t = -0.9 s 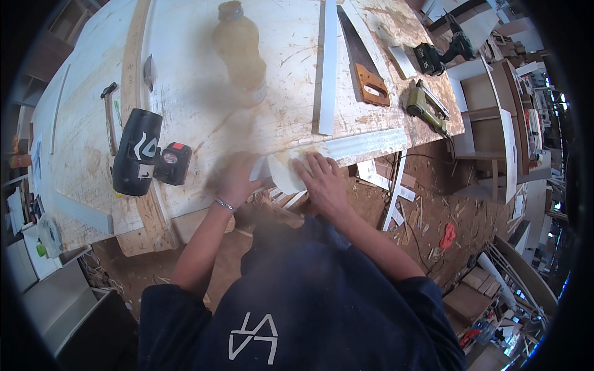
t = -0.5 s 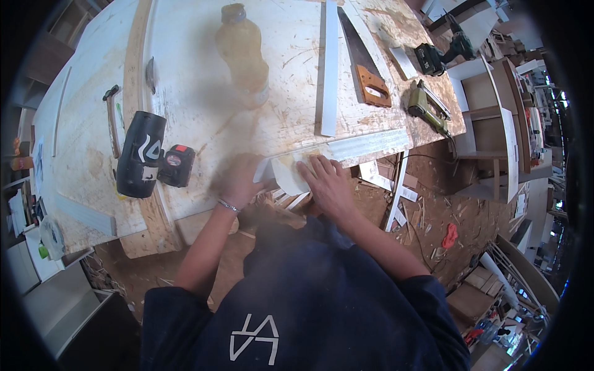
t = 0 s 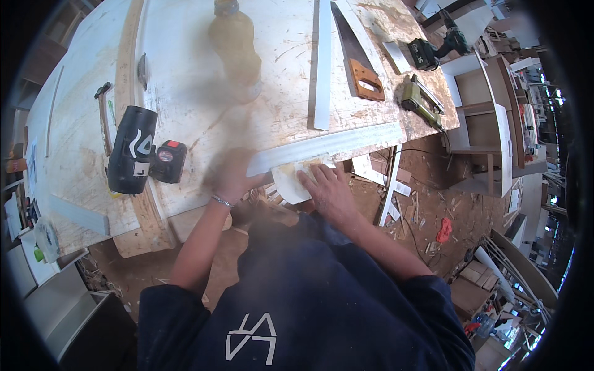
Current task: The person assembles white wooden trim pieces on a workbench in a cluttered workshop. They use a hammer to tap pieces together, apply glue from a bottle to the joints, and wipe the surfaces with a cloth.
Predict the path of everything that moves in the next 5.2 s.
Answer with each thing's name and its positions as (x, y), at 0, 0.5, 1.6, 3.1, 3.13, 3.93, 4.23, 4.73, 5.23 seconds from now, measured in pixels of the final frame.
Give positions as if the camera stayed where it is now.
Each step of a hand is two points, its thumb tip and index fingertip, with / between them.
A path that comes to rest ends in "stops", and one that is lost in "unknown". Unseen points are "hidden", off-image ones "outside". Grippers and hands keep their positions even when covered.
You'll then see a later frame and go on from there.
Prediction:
glue-stained white spreader board: (296, 180) (260, 186) (256, 186) (234, 184) (233, 184) (229, 195) (230, 197) (245, 196) (356, 115)
left hand: (260, 175)/(255, 152) (228, 183)/(226, 149) (232, 184)/(222, 149) (225, 192)/(203, 149) (224, 193)/(203, 148) (222, 172)/(206, 147) (220, 169)/(207, 147) (227, 182)/(208, 150) (236, 193)/(203, 149)
right hand: (312, 194)/(304, 172) (277, 200)/(270, 174) (272, 198)/(263, 176) (251, 197)/(239, 173) (251, 197)/(239, 173) (247, 208)/(238, 187) (246, 211)/(239, 191) (265, 209)/(248, 191) (349, 140)/(355, 112)

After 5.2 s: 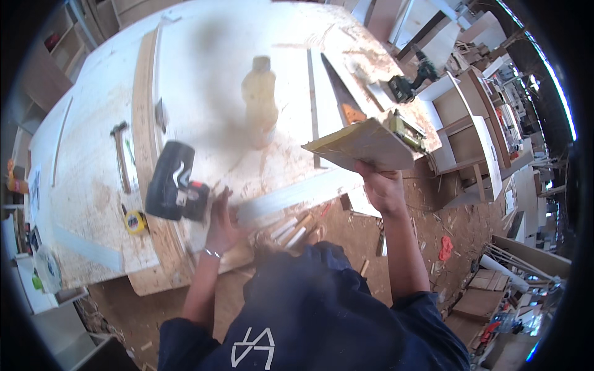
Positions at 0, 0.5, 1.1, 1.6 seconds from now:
glue-stained white spreader board: (360, 147) (282, 46) (299, 67) (260, 72)
left hand: (256, 228)/(227, 187) (288, 92)/(240, 64) (284, 92)/(244, 65) (280, 98)/(258, 77)
right hand: (357, 167)/(359, 145) (303, 62)/(295, 51) (330, 73)/(310, 57) (278, 75)/(257, 60)

